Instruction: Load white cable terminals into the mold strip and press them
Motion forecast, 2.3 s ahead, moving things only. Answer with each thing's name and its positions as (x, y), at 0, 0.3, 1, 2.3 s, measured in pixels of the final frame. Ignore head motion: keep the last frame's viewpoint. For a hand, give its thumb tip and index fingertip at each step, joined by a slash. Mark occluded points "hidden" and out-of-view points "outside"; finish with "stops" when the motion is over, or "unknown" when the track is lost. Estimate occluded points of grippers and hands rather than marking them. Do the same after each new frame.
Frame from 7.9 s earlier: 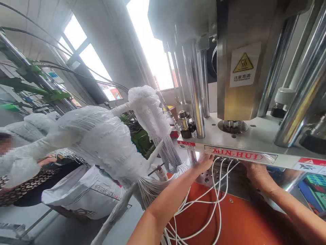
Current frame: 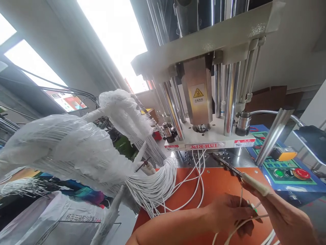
metal mold strip: hidden (240, 176) (235, 170) (231, 177)
bunch of white cables with green terminals: (242, 221) (240, 219) (223, 208) (216, 201)
left hand: (255, 210)/(260, 222) (250, 198)/(254, 211) (248, 199)/(243, 203) (236, 192)/(236, 195)

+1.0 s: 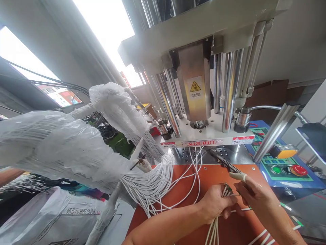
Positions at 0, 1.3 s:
metal mold strip: (232, 168) (228, 175)
bunch of white cables with green terminals: (219, 208) (212, 200)
left hand: (244, 200)/(239, 203) (232, 191)/(233, 193)
right hand: (238, 184)/(233, 175) (235, 190)/(233, 188)

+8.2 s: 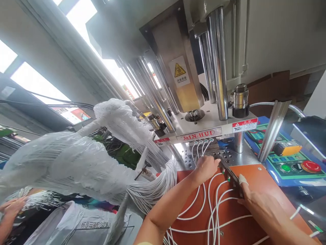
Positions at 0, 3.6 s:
metal mold strip: (229, 173) (234, 192)
bunch of white cables with green terminals: (215, 194) (209, 205)
left hand: (220, 161)/(215, 167) (208, 181)/(208, 173)

